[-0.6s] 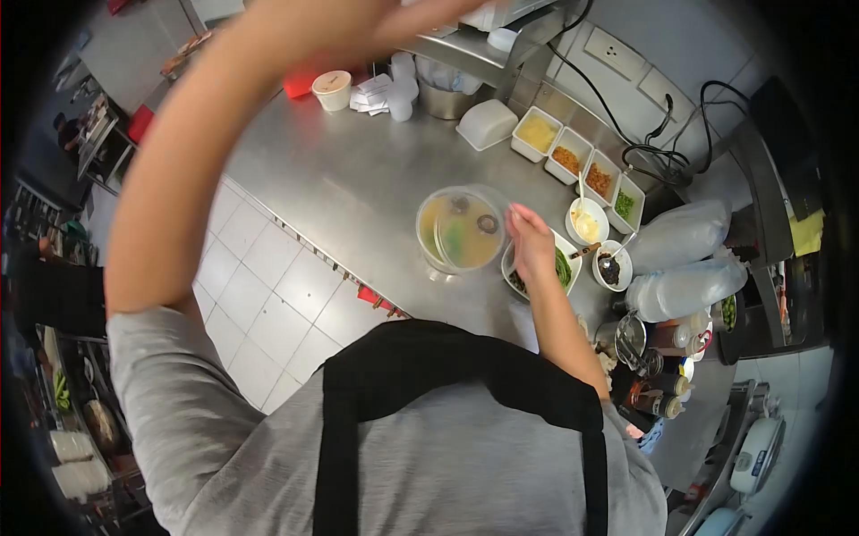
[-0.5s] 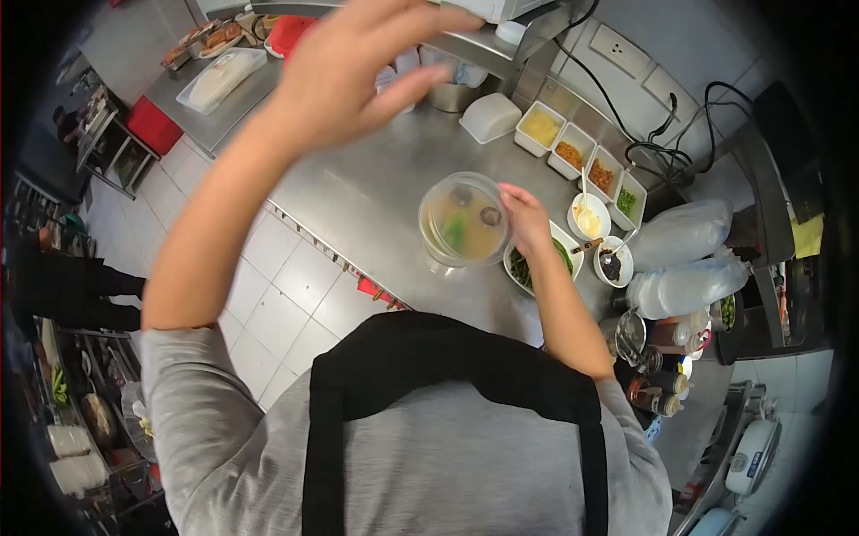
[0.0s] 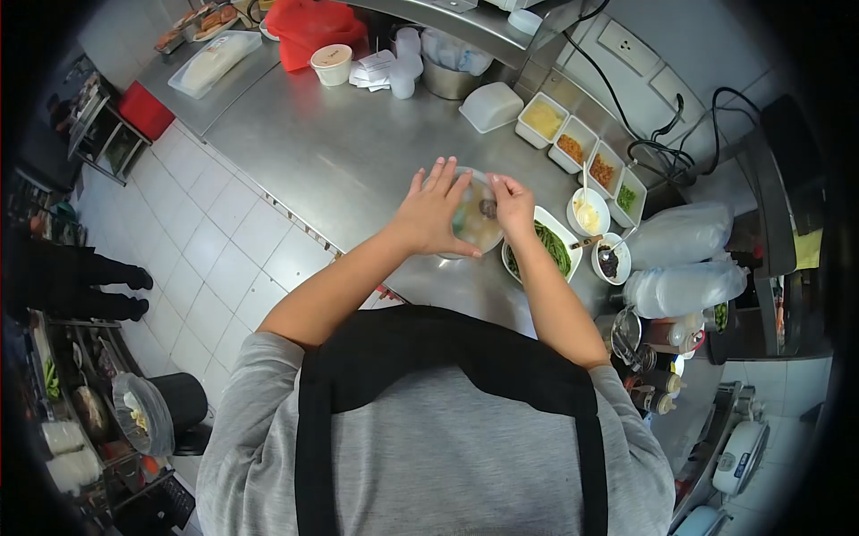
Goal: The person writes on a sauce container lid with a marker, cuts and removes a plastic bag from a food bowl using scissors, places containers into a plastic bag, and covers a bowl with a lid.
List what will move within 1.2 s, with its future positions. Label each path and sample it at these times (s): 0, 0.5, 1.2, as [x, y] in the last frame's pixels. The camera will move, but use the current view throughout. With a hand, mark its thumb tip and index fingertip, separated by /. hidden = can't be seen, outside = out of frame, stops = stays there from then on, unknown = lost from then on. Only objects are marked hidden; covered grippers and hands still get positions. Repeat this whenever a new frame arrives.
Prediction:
left hand: [473, 252]/[466, 172] [474, 255]/[474, 172] [448, 218]/[432, 154]
right hand: [493, 179]/[487, 179] [493, 177]/[491, 168] [586, 279]/[628, 245]

